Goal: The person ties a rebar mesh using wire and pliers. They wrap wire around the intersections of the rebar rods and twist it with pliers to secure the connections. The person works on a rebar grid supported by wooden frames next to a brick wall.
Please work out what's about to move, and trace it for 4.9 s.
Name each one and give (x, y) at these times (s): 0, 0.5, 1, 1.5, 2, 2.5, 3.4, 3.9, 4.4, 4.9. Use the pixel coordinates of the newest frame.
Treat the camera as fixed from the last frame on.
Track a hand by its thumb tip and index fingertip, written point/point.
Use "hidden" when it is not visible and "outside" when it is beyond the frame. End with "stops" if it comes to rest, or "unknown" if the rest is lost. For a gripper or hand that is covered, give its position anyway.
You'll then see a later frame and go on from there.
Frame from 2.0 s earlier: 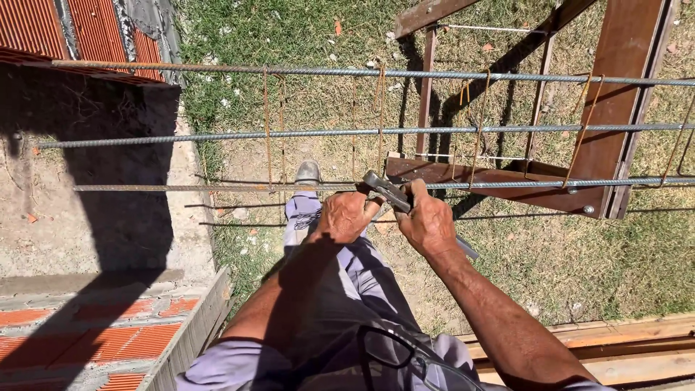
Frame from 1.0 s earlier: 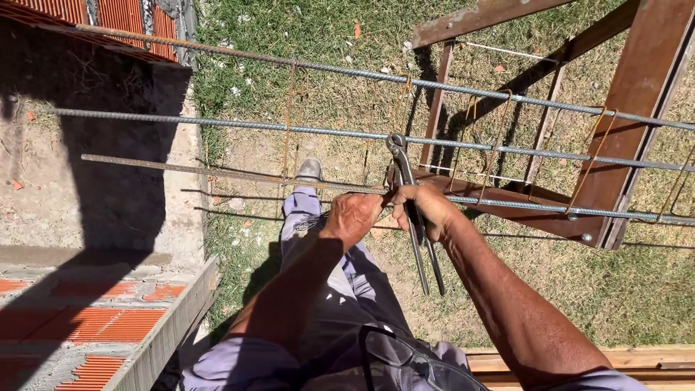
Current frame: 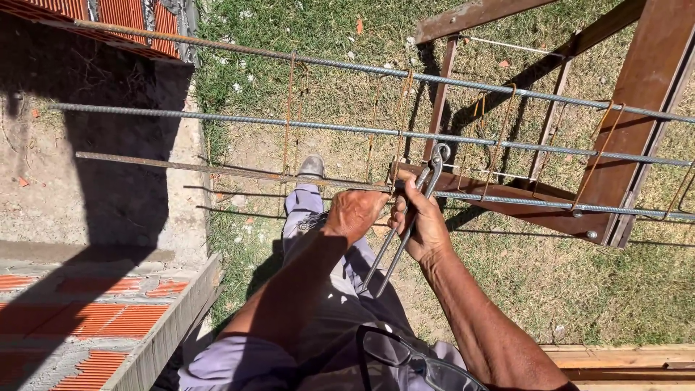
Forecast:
long steel pincer pliers: (413, 212) (411, 208) (413, 209) (417, 209) (412, 205) (405, 198) (414, 199) (456, 257) (389, 290) (390, 277)
bundle of tie wire: (362, 210) (362, 209) (363, 211) (382, 223) (380, 231) (381, 237) (362, 253) (357, 253) (356, 263) (354, 261)
left hand: (388, 190)/(377, 207) (389, 192)/(376, 205) (385, 197)/(374, 212) (383, 216)/(377, 194) (390, 220)/(383, 203) (394, 226)/(388, 215) (381, 215)/(394, 207) (376, 215)/(388, 207) (380, 222)/(387, 208) (377, 217)/(379, 208)
right hand: (408, 177)/(403, 180) (407, 177)/(401, 183) (389, 190)/(394, 182) (391, 192)/(400, 189) (389, 192)/(401, 195) (391, 189)/(398, 189) (396, 190)/(403, 184) (441, 259)/(437, 258) (384, 300)/(397, 282) (386, 284)/(388, 270)

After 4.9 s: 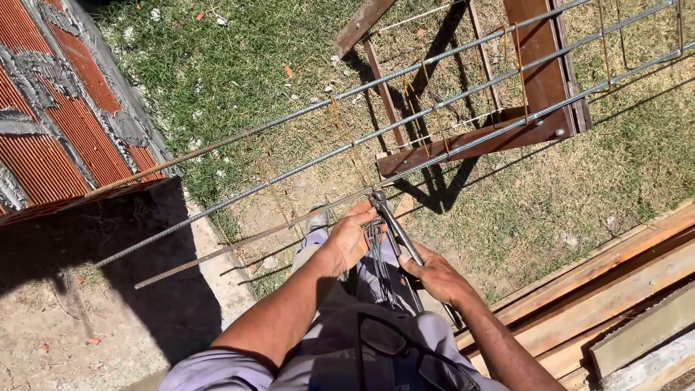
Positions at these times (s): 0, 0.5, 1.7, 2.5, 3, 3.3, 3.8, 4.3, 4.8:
long steel pincer pliers: (410, 252) (398, 248) (393, 246) (389, 242) (381, 250) (393, 244) (408, 252) (427, 252) (534, 269)
bundle of tie wire: (377, 255) (378, 245) (394, 244) (396, 256) (395, 274) (406, 262) (396, 260) (395, 259) (430, 246)
left hand: (375, 211)/(374, 204) (374, 207)/(369, 202) (417, 222)/(391, 236) (415, 223)/(368, 229) (404, 242)/(390, 243) (421, 229)/(382, 235) (416, 223)/(415, 230) (414, 226)/(399, 235) (466, 205)/(445, 225)
right hand: (409, 259)/(407, 248) (374, 266)/(387, 267) (398, 287)/(402, 280) (393, 292)/(397, 290) (379, 316)/(383, 312) (412, 301)/(412, 290) (420, 285)/(435, 281) (436, 311)/(430, 301) (506, 273)/(492, 258)

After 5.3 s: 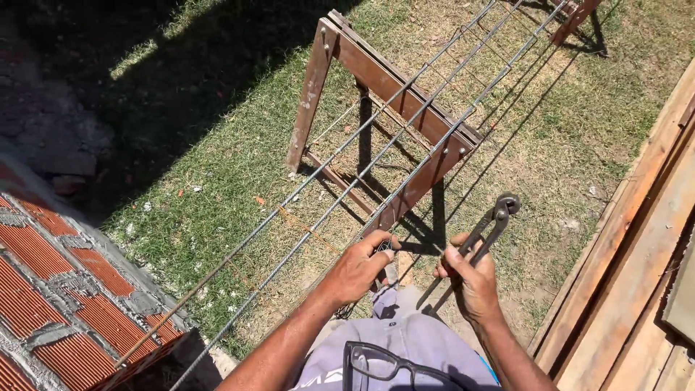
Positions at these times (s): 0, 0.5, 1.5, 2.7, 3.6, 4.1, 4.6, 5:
long steel pincer pliers: (472, 250) (454, 246) (473, 226) (557, 247) (514, 170) (543, 169) (526, 200) (517, 191)
bundle of tie wire: (378, 266) (403, 280) (392, 254) (393, 285) (439, 258) (392, 249) (364, 248) (386, 267)
left hand: (390, 252)/(399, 251) (423, 261)/(421, 275) (400, 241)/(411, 244) (402, 272)/(410, 269) (447, 233)/(455, 237) (387, 230)/(394, 229) (357, 235)/(365, 234) (391, 247)/(394, 246)
right hand: (447, 250)/(449, 240) (430, 241)/(424, 239) (454, 218)/(453, 214) (533, 236)/(535, 232) (497, 178)/(495, 178) (519, 171)/(518, 169) (502, 195)/(500, 191) (498, 186)/(503, 192)

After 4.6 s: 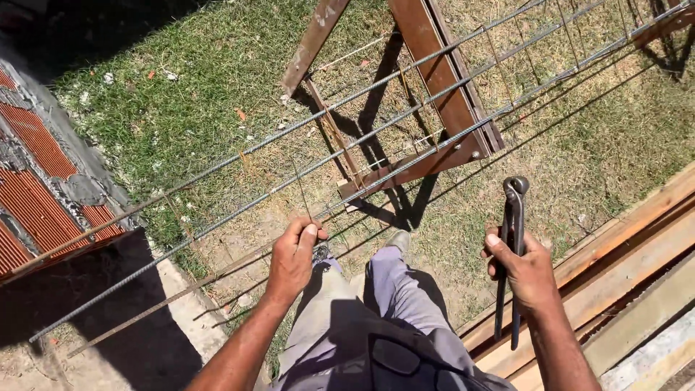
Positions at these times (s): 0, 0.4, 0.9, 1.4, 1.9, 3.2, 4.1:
long steel pincer pliers: (510, 256) (506, 235) (460, 224) (405, 213) (417, 200) (402, 181) (404, 184)
bundle of tie wire: (314, 244) (336, 261) (359, 269) (348, 267) (350, 259) (372, 211) (374, 209)
left hand: (310, 229)/(321, 228) (349, 242)/(353, 240) (359, 247)/(360, 242) (349, 250)/(350, 250) (349, 241)/(350, 240) (371, 187)/(374, 183) (375, 187)/(369, 178)
right hand: (488, 240)/(488, 231) (490, 222)/(491, 229) (428, 217)/(436, 222) (386, 216)/(396, 215) (393, 203)/(399, 200) (375, 179)/(384, 169) (380, 175)/(383, 170)

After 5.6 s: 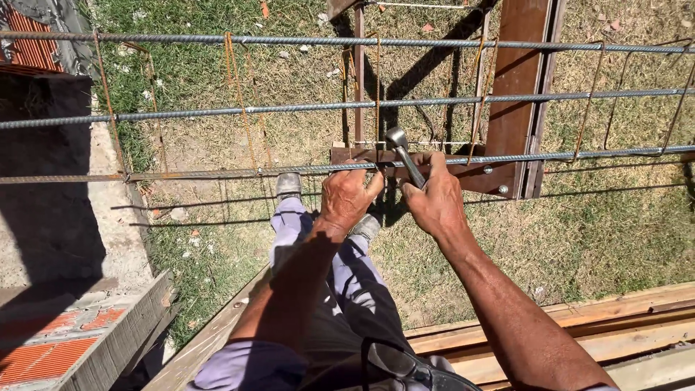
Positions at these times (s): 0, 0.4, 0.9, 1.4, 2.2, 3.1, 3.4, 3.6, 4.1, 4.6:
long steel pincer pliers: (421, 187) (414, 181) (413, 177) (409, 178) (403, 184) (405, 183) (403, 185) (403, 184) (385, 167) (398, 171)
bundle of tie wire: (355, 195) (357, 196) (355, 194) (355, 195) (355, 196) (366, 217) (372, 268) (376, 270) (361, 268) (377, 271)
left hand: (379, 178)/(365, 187) (377, 182)/(369, 177) (377, 181)/(369, 174) (375, 180)/(369, 172) (373, 179)/(367, 179) (369, 186)/(370, 170) (368, 205)/(355, 180) (378, 207)/(364, 178) (381, 198)/(379, 210) (380, 192)/(382, 203)
right hand: (410, 190)/(416, 170) (393, 170)/(395, 176) (393, 173)/(393, 177) (393, 166)/(390, 167) (391, 145)/(385, 155) (372, 174)/(381, 164) (370, 174)/(381, 164) (371, 173)/(379, 162) (370, 175)/(375, 163) (385, 177)/(386, 157)

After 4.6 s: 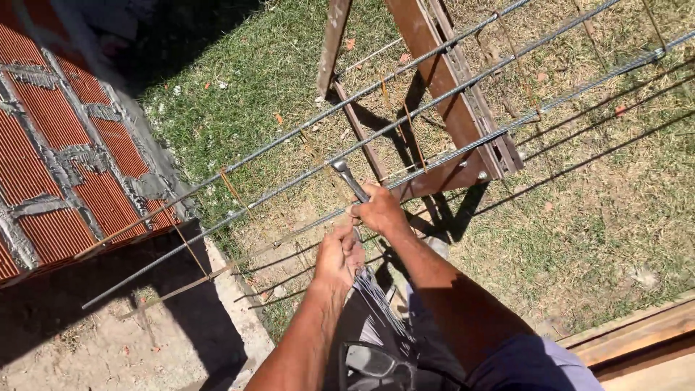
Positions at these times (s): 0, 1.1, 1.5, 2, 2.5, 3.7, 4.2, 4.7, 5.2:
long steel pincer pliers: (367, 201) (407, 290) (382, 279) (390, 272) (390, 272) (387, 268) (365, 278) (380, 271) (376, 286)
bundle of tie wire: (369, 291) (364, 300) (365, 304) (366, 297) (382, 301) (384, 286) (372, 299) (382, 291) (371, 296)
left hand: (351, 225)/(352, 233) (347, 233)/(356, 219) (348, 227)/(358, 235) (346, 226)/(353, 227) (382, 239)/(366, 237) (392, 244)/(362, 247) (382, 251)/(376, 259) (378, 248)/(357, 253) (388, 268)/(383, 265)
right hand: (356, 210)/(354, 194) (399, 311)/(419, 284) (379, 289)/(380, 272) (386, 274)/(393, 295) (396, 291)/(400, 292) (390, 312)/(394, 317) (360, 338)/(356, 333) (383, 319)/(406, 305) (370, 331)/(373, 327)

